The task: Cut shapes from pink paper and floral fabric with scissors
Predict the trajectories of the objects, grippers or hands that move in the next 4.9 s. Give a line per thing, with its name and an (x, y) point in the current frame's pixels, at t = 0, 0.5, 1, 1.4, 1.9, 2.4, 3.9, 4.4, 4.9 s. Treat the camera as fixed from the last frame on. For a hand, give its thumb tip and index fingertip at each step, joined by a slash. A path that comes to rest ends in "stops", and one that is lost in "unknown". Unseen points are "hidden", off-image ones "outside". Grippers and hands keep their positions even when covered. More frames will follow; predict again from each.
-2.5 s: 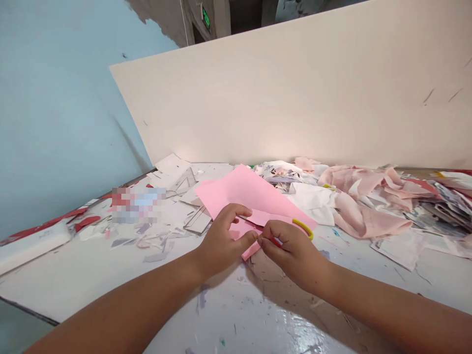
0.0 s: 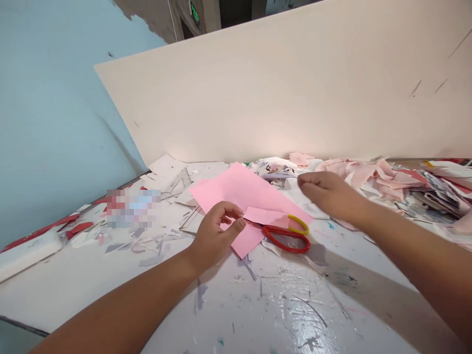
pale pink fabric scrap: (350, 218) (350, 218) (384, 183) (425, 139) (266, 221) (261, 223) (234, 231) (224, 240) (222, 238)
small glue bottle with yellow label: hidden hidden hidden (422, 186) (281, 263) (289, 271) (279, 243) (275, 249) (309, 265)
left hand: (243, 219)/(240, 216) (246, 224)/(244, 220) (247, 228)/(247, 225) (248, 230)/(249, 228) (275, 248)/(277, 227) (234, 218)/(238, 211) (249, 224)/(244, 205) (231, 207)/(225, 219) (231, 207)/(218, 217)
right hand: (303, 191)/(314, 198) (339, 186)/(322, 171) unknown

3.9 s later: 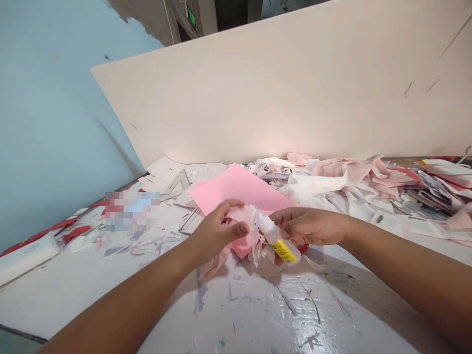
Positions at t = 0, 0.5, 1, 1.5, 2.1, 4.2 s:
pale pink fabric scrap: (235, 231) (224, 241) (223, 238) (228, 239) (259, 252) (262, 227)
small glue bottle with yellow label: (279, 243) (275, 248) (309, 264) hidden hidden hidden
left hand: (248, 224)/(244, 206) (231, 208)/(225, 220) (231, 208)/(218, 218) (231, 209)/(220, 219) (252, 238)/(247, 250) (218, 192)/(217, 194)
right hand: (283, 239)/(269, 241) (277, 246)/(267, 246) (324, 274)/(298, 261) (338, 143)/(348, 133) (253, 251)/(251, 259) (280, 192)/(279, 202)

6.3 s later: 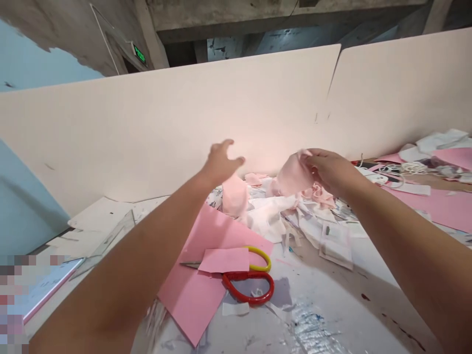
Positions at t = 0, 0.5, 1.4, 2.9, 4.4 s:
rounded pale pink fabric piece: (294, 175) (261, 193) (217, 263) (232, 285) (238, 282)
left hand: (246, 158)/(239, 145) (249, 183)/(244, 186) (185, 226)/(188, 226) (203, 252)/(208, 245) (208, 274)/(214, 250)
right hand: (301, 159)/(297, 164) (282, 177)/(288, 182) (243, 258)/(239, 247) (260, 261)/(265, 261) (242, 249)/(251, 250)

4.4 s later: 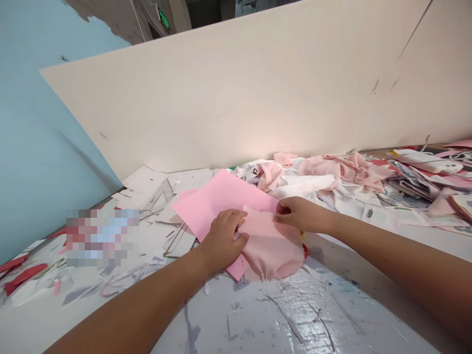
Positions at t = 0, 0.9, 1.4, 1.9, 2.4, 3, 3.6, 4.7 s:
rounded pale pink fabric piece: (271, 244) (263, 243) (263, 242) (263, 242) (262, 241) (244, 236) (242, 246) (252, 236)
small pink paper strip: hidden hidden hidden hidden hidden (280, 207) (293, 211) (293, 211)
left hand: (244, 233)/(249, 215) (235, 218)/(232, 207) (235, 216)/(232, 208) (235, 216)/(231, 206) (234, 215)/(230, 207) (225, 201)/(223, 195) (226, 204)/(225, 192) (224, 207)/(231, 212)
right hand: (276, 218)/(284, 220) (268, 211)/(276, 218) (269, 210)/(277, 217) (271, 208)/(277, 216) (270, 207)/(281, 213) (288, 190)/(292, 184) (256, 248)/(247, 237) (268, 225)/(267, 229)

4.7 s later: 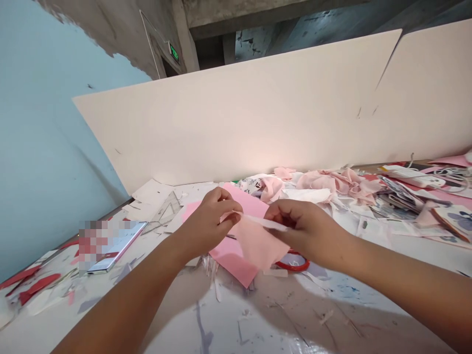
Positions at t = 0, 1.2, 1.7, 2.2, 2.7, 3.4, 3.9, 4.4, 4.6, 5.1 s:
red and yellow handled scissors: (289, 260) (276, 248) (275, 235) (281, 227) (290, 221) (291, 197) (280, 230) (291, 258) (295, 255) (318, 252)
rounded pale pink fabric piece: (260, 241) (218, 267) (220, 253) (229, 228) (251, 234) (253, 238) (243, 234) (233, 230) (235, 233) (243, 205)
left hand: (235, 215)/(240, 221) (190, 243)/(202, 242) (205, 228)/(204, 227) (227, 215)/(229, 200) (240, 218)/(239, 196) (239, 242)/(232, 225) unknown
right hand: (273, 231)/(272, 235) (282, 254)/(296, 255) (269, 247)/(281, 244) (271, 210)/(275, 233) (273, 235)/(269, 232) (280, 203)/(288, 203) (273, 213)/(281, 239) (284, 235)/(298, 273) (286, 238)/(306, 277) (310, 247)/(326, 285)

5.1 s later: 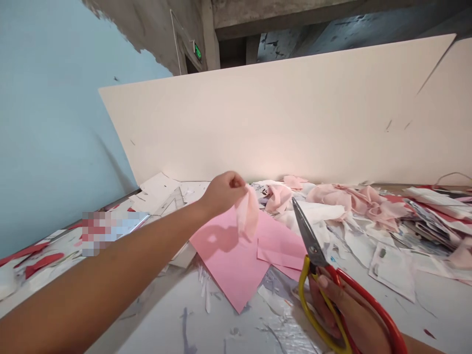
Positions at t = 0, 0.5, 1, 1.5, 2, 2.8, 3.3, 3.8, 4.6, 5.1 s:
red and yellow handled scissors: (327, 280) (339, 281) (328, 263) (325, 261) (325, 263) (308, 247) (324, 249) (258, 200) (293, 181) (291, 192)
pale pink fabric scrap: (279, 198) (279, 198) (279, 198) (270, 160) (254, 176) (260, 233) stops
floral print fabric: (262, 193) (262, 193) (259, 190) (247, 154) (225, 150) (222, 191) (223, 219) (242, 233) (239, 208) (243, 209)
left hand: (249, 190)/(246, 190) (266, 179)/(261, 173) (254, 181)/(254, 181) (244, 121)/(243, 119) (221, 113)/(218, 104) (217, 185)/(217, 168) (208, 226)/(210, 208) (231, 283)/(249, 286) (200, 215)/(212, 216) (207, 215)/(219, 214)
right hand: (317, 273)/(333, 321) (326, 283)/(326, 304) (309, 265)/(306, 269) (305, 262)/(305, 269) (301, 265)/(306, 272) (316, 255)/(325, 263) (315, 252)/(323, 257) (239, 197)/(249, 204) (274, 187)/(280, 185) (282, 185)/(281, 196)

